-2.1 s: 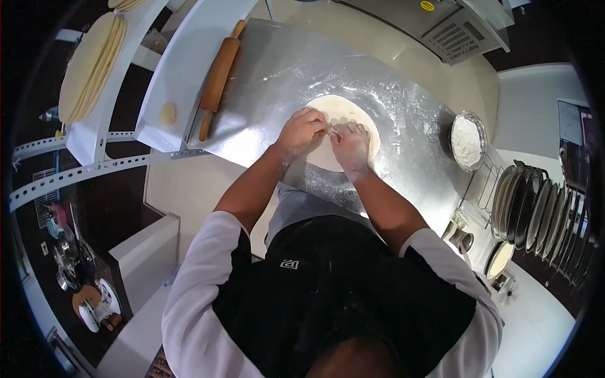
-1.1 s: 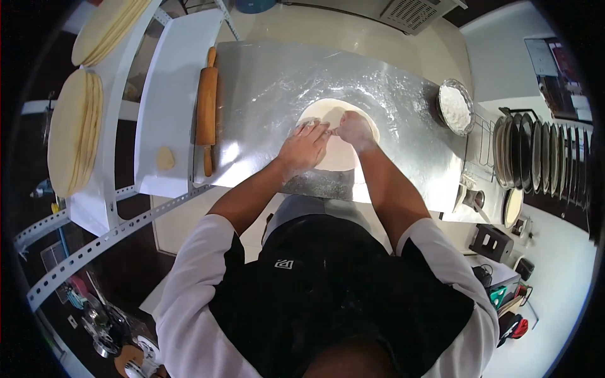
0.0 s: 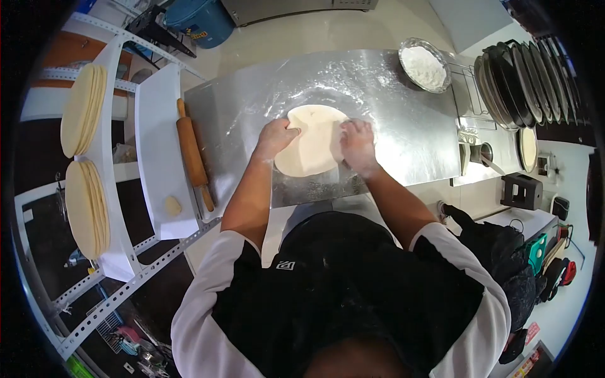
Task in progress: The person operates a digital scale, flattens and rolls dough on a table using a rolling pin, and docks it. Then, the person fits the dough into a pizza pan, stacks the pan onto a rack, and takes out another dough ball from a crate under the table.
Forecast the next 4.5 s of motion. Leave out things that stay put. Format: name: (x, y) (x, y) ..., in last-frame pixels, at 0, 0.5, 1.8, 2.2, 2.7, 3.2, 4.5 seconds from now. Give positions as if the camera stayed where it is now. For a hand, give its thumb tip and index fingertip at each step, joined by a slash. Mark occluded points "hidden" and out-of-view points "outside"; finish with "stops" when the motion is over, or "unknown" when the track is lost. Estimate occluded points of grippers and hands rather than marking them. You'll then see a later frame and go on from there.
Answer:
flattened round pizza dough: (312, 140) (346, 125) (338, 131) (330, 132) (318, 134) stops
white spiked dough docker: (465, 147) (465, 147) (465, 147) (465, 147) (465, 147) (466, 139) (292, 136)
left hand: (297, 131)/(293, 131) (307, 121)/(313, 117) (380, 135)/(379, 113) (346, 132)/(340, 111) (343, 144)/(341, 125) (414, 148)/(418, 136) (260, 211)/(263, 204)
right hand: (345, 133)/(345, 123) (329, 129)/(324, 115) (395, 127)/(392, 113) (374, 140)/(368, 122) (359, 162)/(357, 145) (465, 153)/(468, 147) (297, 151)/(301, 137)

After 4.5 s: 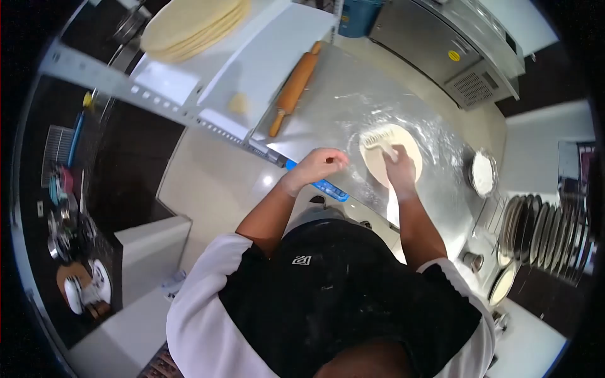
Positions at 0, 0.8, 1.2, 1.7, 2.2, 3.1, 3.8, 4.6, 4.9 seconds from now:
white spiked dough docker: (381, 142) (384, 143) (387, 148) (391, 155) (403, 177) (414, 172) (474, 244) stops
dark round pizza pan: (519, 229) (519, 229) (519, 229) (519, 229) (519, 229) (519, 229) (519, 229) (523, 223) (515, 195)
left hand: (339, 167)/(344, 164) (349, 302)/(359, 299) (387, 176)/(397, 152) (381, 124)/(386, 116) (365, 129)/(370, 123) (385, 168)/(393, 154) (458, 256)/(462, 254) (522, 214)/(519, 214) (507, 193)/(507, 184)
right hand: (385, 153)/(392, 148) (391, 157)/(398, 151) (384, 169)/(386, 162) (403, 175)/(408, 169) (411, 197)/(417, 192) (431, 189)/(427, 200) (463, 257)/(460, 259) (477, 262)/(477, 256) (450, 234)/(463, 225)

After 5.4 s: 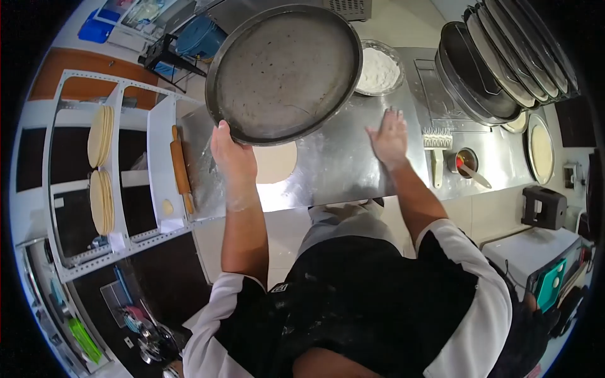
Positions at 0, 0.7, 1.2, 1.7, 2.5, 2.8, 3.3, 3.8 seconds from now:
flattened round pizza dough: (274, 161) (274, 161) (274, 161) (274, 161) (265, 152) (264, 154) (232, 153) (317, 148)
dark round pizza pan: (284, 76) (274, 109) (371, 160) stops
left hand: (223, 124)/(231, 115) (215, 151)/(222, 142) (328, 178)/(329, 167) (282, 194)/(266, 173) (239, 160)/(238, 157) (251, 146)/(257, 142) (232, 131)/(238, 122) (293, 161)/(301, 157)
right hand: (361, 128)/(381, 112) (304, 169)/(313, 149) (465, 168)/(442, 160) (291, 157)/(265, 167) (287, 153)/(293, 154) (275, 145)/(273, 133) (241, 158)/(232, 149) (293, 151)/(285, 134)

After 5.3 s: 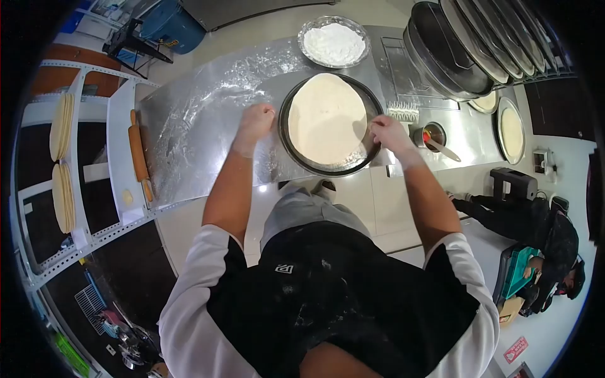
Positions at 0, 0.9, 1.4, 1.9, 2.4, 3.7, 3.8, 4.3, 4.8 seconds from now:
flattened round pizza dough: (327, 120) (318, 140) (323, 135) (322, 138) (323, 136) (339, 142) (339, 140) (339, 140) (335, 134)
dark round pizza pan: (330, 125) (330, 152) (330, 152) (330, 152) (330, 152) (330, 152) (330, 152) (333, 154) (330, 147)
left hand: (278, 119)/(278, 118) (307, 99)/(314, 90) (320, 118)/(320, 117) (316, 104)/(314, 101) (325, 126)/(335, 111) (350, 142)/(356, 119) (349, 141)/(355, 118) (350, 138)/(350, 114) (346, 134)/(344, 110)
right hand: (368, 130)/(368, 129) (333, 122)/(336, 119) (347, 120)/(349, 125) (349, 114)/(352, 116) (347, 107)/(352, 110) (366, 123)/(372, 130) (365, 124)/(370, 131) (360, 113)/(365, 118) (356, 107)/(360, 111)

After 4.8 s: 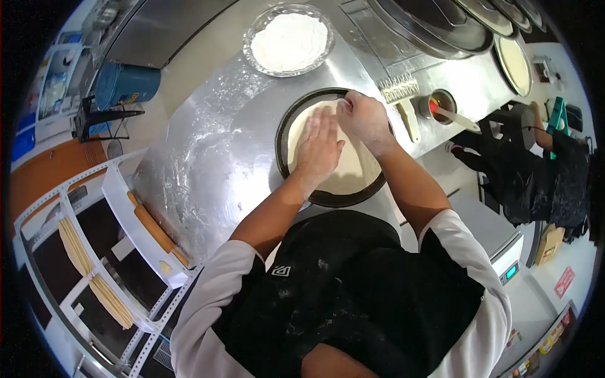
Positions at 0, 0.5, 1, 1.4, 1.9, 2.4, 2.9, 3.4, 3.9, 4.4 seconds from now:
right hand: (345, 109)/(351, 109) (351, 107)/(358, 109) (360, 108)/(368, 111) (357, 107)/(365, 111) (365, 109)/(371, 111) (366, 111)/(374, 114) (364, 110)/(369, 109) (365, 118)/(373, 119) (368, 112)/(375, 112) (372, 111)/(378, 113)

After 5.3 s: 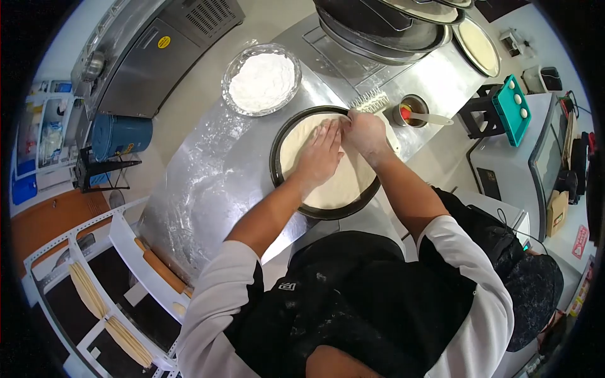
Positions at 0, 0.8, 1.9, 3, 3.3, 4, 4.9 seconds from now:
flattened round pizza dough: (327, 162) (325, 164) (328, 162) (322, 159) (322, 161) (320, 164) (347, 9)
dark round pizza pan: (327, 162) (324, 165) (327, 163) (321, 161) (319, 162) (320, 165) (354, 7)
right hand: (347, 125)/(353, 125) (347, 148)/(352, 145) (384, 148)/(386, 151) (374, 139)/(373, 137) (371, 139)/(369, 137) (378, 150)/(373, 152) (429, 99)/(421, 98)

